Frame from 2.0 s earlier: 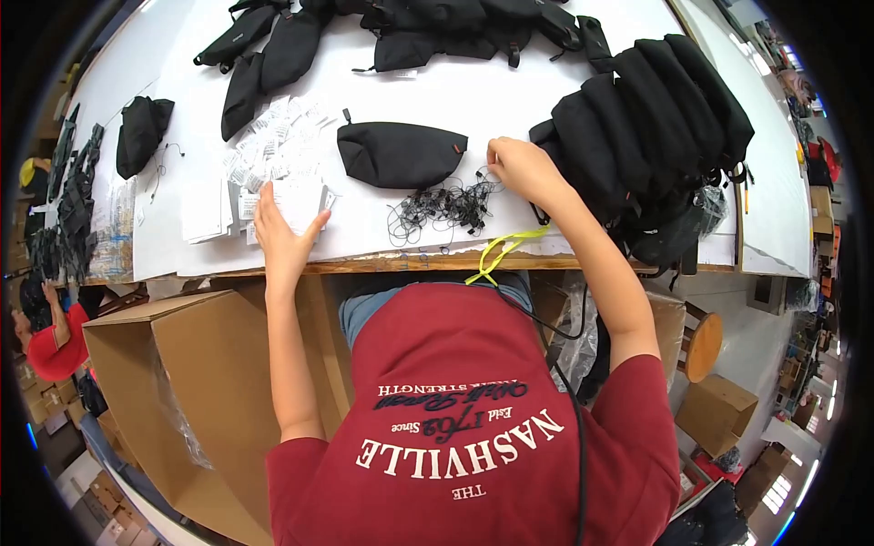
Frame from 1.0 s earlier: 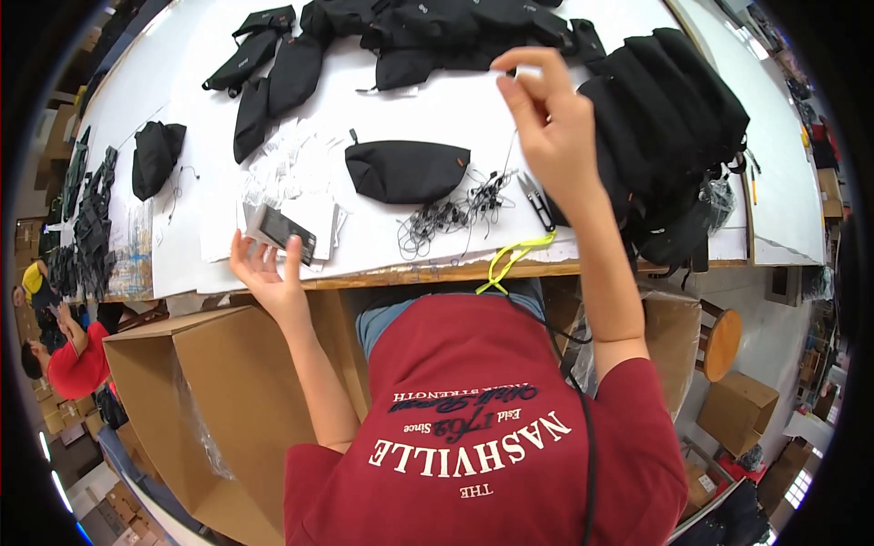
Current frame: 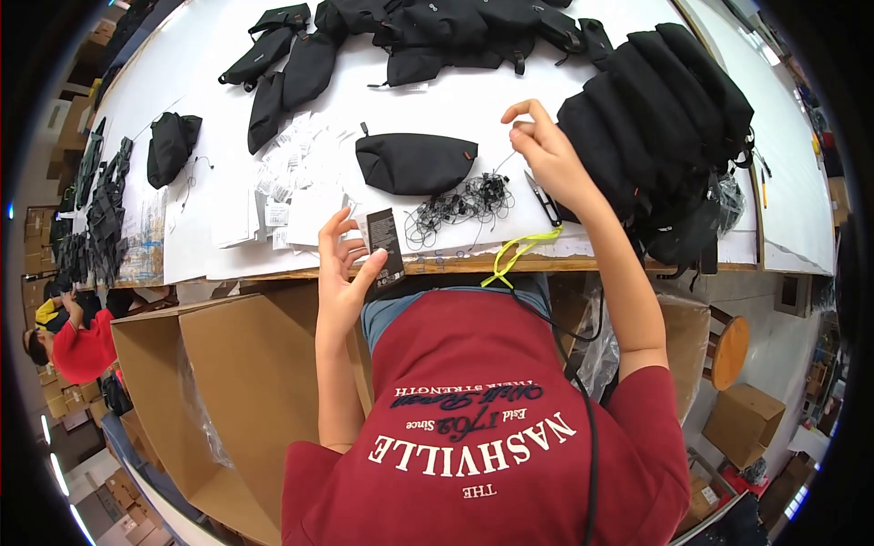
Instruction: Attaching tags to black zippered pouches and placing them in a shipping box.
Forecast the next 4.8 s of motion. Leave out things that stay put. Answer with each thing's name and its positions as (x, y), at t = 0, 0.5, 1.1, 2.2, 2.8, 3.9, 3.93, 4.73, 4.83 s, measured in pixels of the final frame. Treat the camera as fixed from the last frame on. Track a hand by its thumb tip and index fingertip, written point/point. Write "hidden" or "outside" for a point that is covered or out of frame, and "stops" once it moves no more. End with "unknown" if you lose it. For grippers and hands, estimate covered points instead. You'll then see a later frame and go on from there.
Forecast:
black zippered pouch: (415, 162) (415, 162) (415, 162) (415, 162) (403, 167) (401, 194) stops
black and white hang tag cards: (384, 248) (408, 251) (427, 251) (439, 286) (462, 226) (459, 223) (459, 223) (453, 236) (452, 235)
thin black tag string: (508, 156) (513, 144) hidden (450, 254) (478, 222) hidden hidden (456, 244) (458, 244)
left hand: (384, 255)/(348, 209) (415, 261)/(381, 213) (431, 269)/(422, 232) (443, 250)/(442, 254) (476, 175)/(462, 143) (437, 252)/(431, 235) (438, 251)/(432, 234) (431, 254)/(427, 248) (445, 260)/(440, 255)
right hand: (511, 135)/(507, 125) (517, 147)/(519, 121) (547, 218)/(557, 187) (458, 262)/(460, 254) (478, 223)/(477, 230) (460, 253)/(461, 240) (460, 253)/(461, 240) (477, 226)/(472, 219) (473, 231)/(468, 220)

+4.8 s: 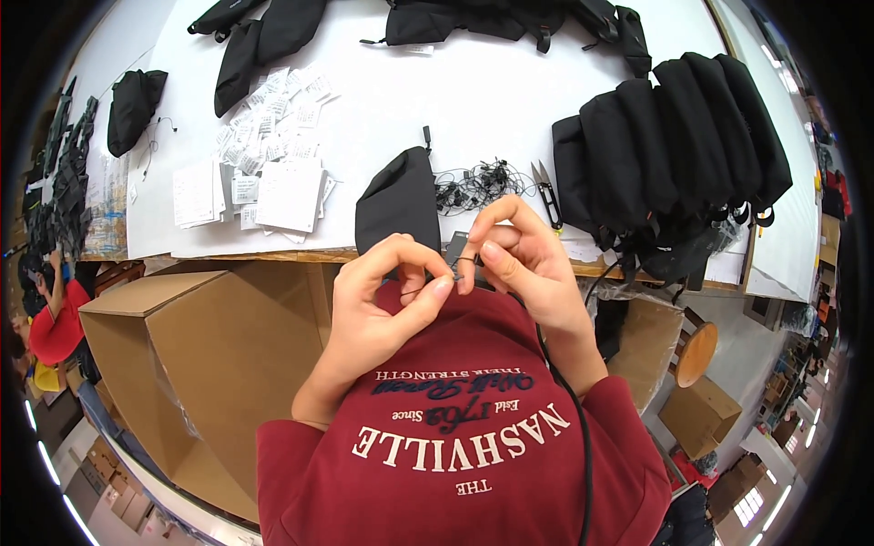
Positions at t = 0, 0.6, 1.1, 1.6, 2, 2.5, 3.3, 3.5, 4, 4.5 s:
black zippered pouch: (397, 202) (397, 202) (397, 202) (397, 202) (421, 213) (403, 222) (411, 219) (404, 224) (398, 227) (422, 294)
black and white hang tag cards: (455, 254) (449, 246) (448, 250) (464, 241) (501, 244) (504, 243) (479, 283) (473, 292) hidden hidden
thin black tag string: (460, 265) (453, 282) (452, 286) (454, 282) (502, 302) (504, 291) hidden hidden hidden hidden
left hand: (443, 281)/(439, 276) (441, 288)/(432, 283) (442, 296)/(435, 287) (437, 260)/(443, 255) (392, 210)/(410, 192) (370, 236)/(381, 216) (407, 254)/(417, 237) (407, 255)/(405, 239) (375, 260)/(398, 254) (386, 327)/(398, 307)
right hand: (480, 254)/(474, 237) (466, 274)/(469, 254) (459, 279)/(493, 273) (455, 278)/(500, 278) (501, 291)/(546, 289) (504, 280)/(544, 282) (458, 284)/(457, 233) (459, 273)/(454, 246) (460, 271)/(456, 253) (456, 310)/(430, 261)

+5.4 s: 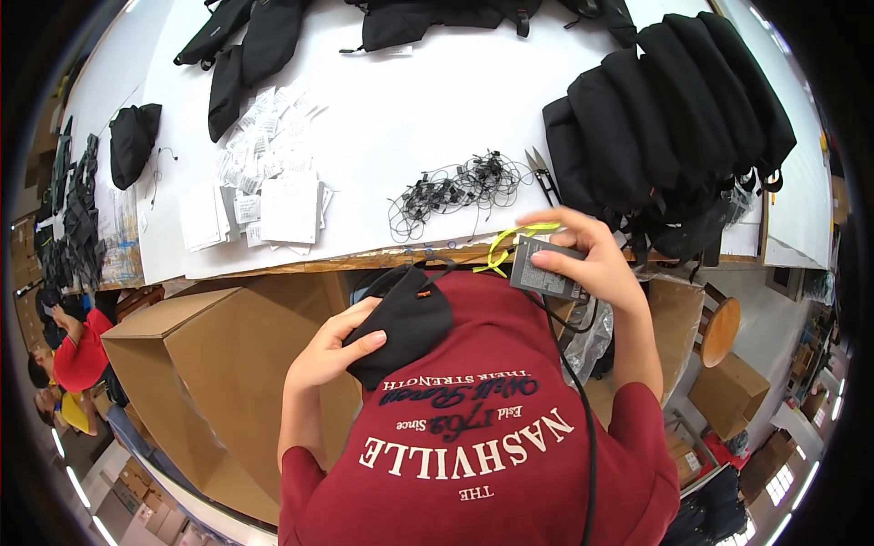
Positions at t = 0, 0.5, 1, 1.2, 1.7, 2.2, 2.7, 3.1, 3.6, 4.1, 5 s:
black zippered pouch: (400, 325) (415, 332) (394, 309) (404, 269) (421, 271) (428, 265) (415, 243) (413, 240) (417, 192) (387, 176) (460, 257)
black and white hang tag cards: (546, 269) (451, 132) (452, 144) (445, 174) (432, 267) hidden hidden hidden hidden hidden hidden
thin black tag string: (471, 268) (459, 228) (474, 214) hidden hidden hidden hidden hidden hidden hidden hidden
small white sachet: hidden hidden hidden hidden hidden hidden (295, 124) (298, 129) (430, 190) hidden hidden
left hand: (383, 337)/(395, 326) (401, 349)/(415, 339) (370, 326)/(366, 312) (390, 300)/(386, 283) (405, 289)/(410, 273) (411, 258)/(411, 248) (307, 131)/(293, 123) (311, 123)/(299, 124) (394, 179)/(370, 162) (398, 187)/(394, 167) (463, 244)/(468, 211)
right hand: (535, 254)/(529, 237) (459, 127)/(436, 133) (462, 147)/(474, 171) (456, 190)/(469, 204) (451, 293)/(457, 260) (464, 281)/(476, 262) (472, 266)/(483, 252) (468, 256)/(481, 243) (473, 222)/(483, 205) (473, 228)/(467, 209) (504, 179)/(514, 169)

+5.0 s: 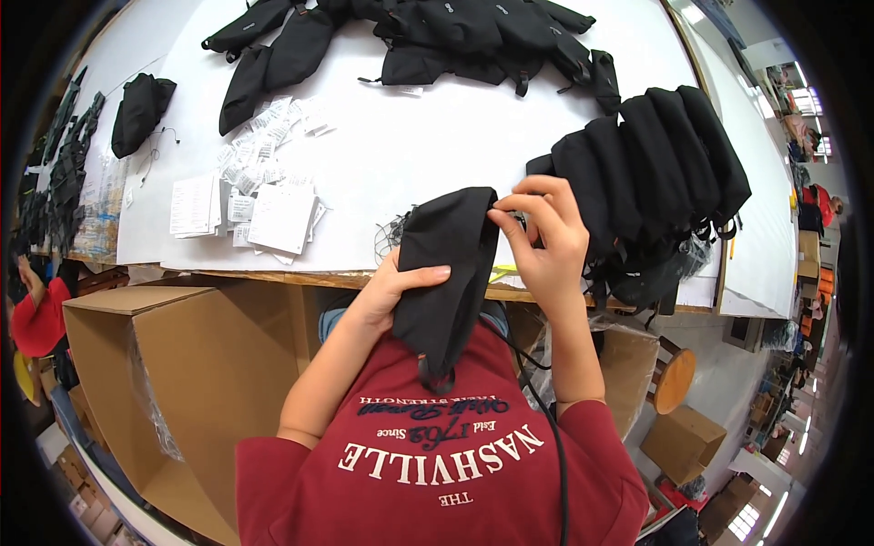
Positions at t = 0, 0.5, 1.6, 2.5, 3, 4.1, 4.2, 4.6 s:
black zippered pouch: (445, 280) (438, 280) (432, 248) (426, 264) (418, 267) (726, 143) stops
left hand: (445, 272)/(451, 245) (452, 213)/(459, 216) (343, 200)/(377, 194) (386, 270)/(390, 245) (374, 272)/(371, 249) (365, 253)/(374, 244) (337, 244)/(340, 235) (303, 227)/(256, 191)
right hand: (492, 216)/(503, 208) (476, 231)/(483, 220) (477, 273)/(476, 241) (471, 260)/(484, 221) (475, 271)/(474, 252) (736, 170)/(742, 168) (745, 173)/(748, 169) (648, 189)/(646, 186)

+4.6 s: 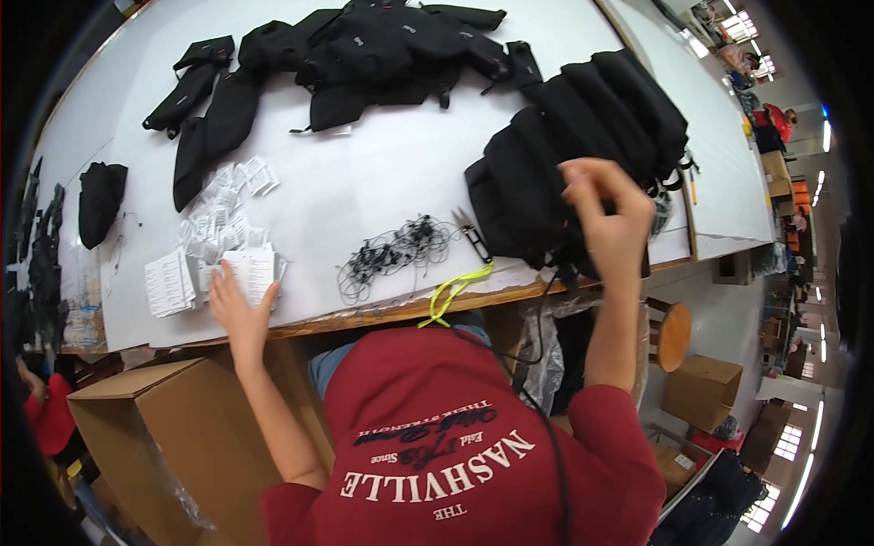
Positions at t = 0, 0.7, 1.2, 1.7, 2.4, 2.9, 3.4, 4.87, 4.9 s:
black and white hang tag cards: (250, 273) (230, 275) (272, 276) (346, 299) (353, 317) (358, 312) (372, 298) (361, 257) (361, 261)
thin black tag string: hidden (414, 222) (433, 211) (394, 266) (379, 278) (382, 299) (370, 262) (373, 274) (373, 278)
left hand: (272, 284)/(221, 260) (259, 288)/(197, 264) (281, 295)/(224, 250) (359, 297)/(346, 285) (363, 310)/(363, 297) (349, 304)/(361, 300) (359, 264)/(361, 267) (285, 207)/(260, 188) (295, 209)/(281, 191)
right hand: (579, 167)/(577, 163) (416, 216)/(426, 213) (439, 194)/(453, 193) (399, 265)/(400, 245) (383, 288)/(388, 269) (386, 297)/(391, 286) (377, 272)/(385, 275) (378, 277)/(381, 282) (377, 276)/(380, 281)

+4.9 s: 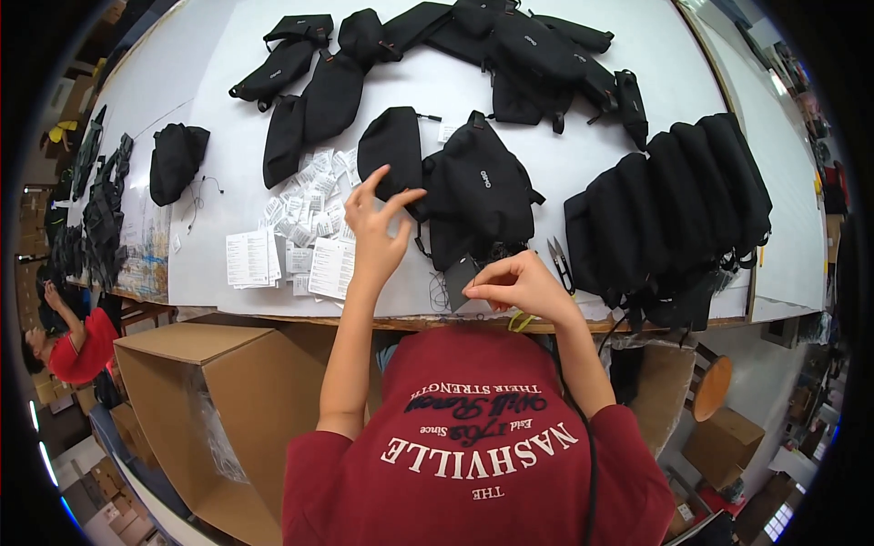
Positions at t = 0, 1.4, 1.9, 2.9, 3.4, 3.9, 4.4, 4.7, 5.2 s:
black and white hang tag cards: (462, 281) hidden (443, 285) (436, 254) (451, 252) (480, 263) (515, 218) (495, 231) (493, 234)
thin black tag string: (466, 293) hidden (390, 276) (431, 299) (420, 310) (491, 250) (534, 247) (536, 259) (531, 251)
black zippered pouch: (391, 152) (409, 215) (408, 226) (408, 226) (408, 226) (430, 239) (418, 212) (404, 230) (406, 226)
left hand: (395, 209)/(383, 189) (415, 289)/(413, 280) (366, 274)/(367, 271) (426, 305)/(423, 306) (431, 309)/(421, 288) (405, 225)/(421, 195) (386, 224)/(381, 214) (383, 247)/(384, 237) (384, 242)/(387, 226)
right hand: (471, 294)/(471, 297) (434, 295)/(432, 287) (450, 288)/(454, 281) (437, 291)/(436, 278) (429, 307)/(427, 302) (493, 250)/(485, 246) (540, 240)/(534, 233) (545, 241)/(542, 232) (537, 239)/(532, 232)

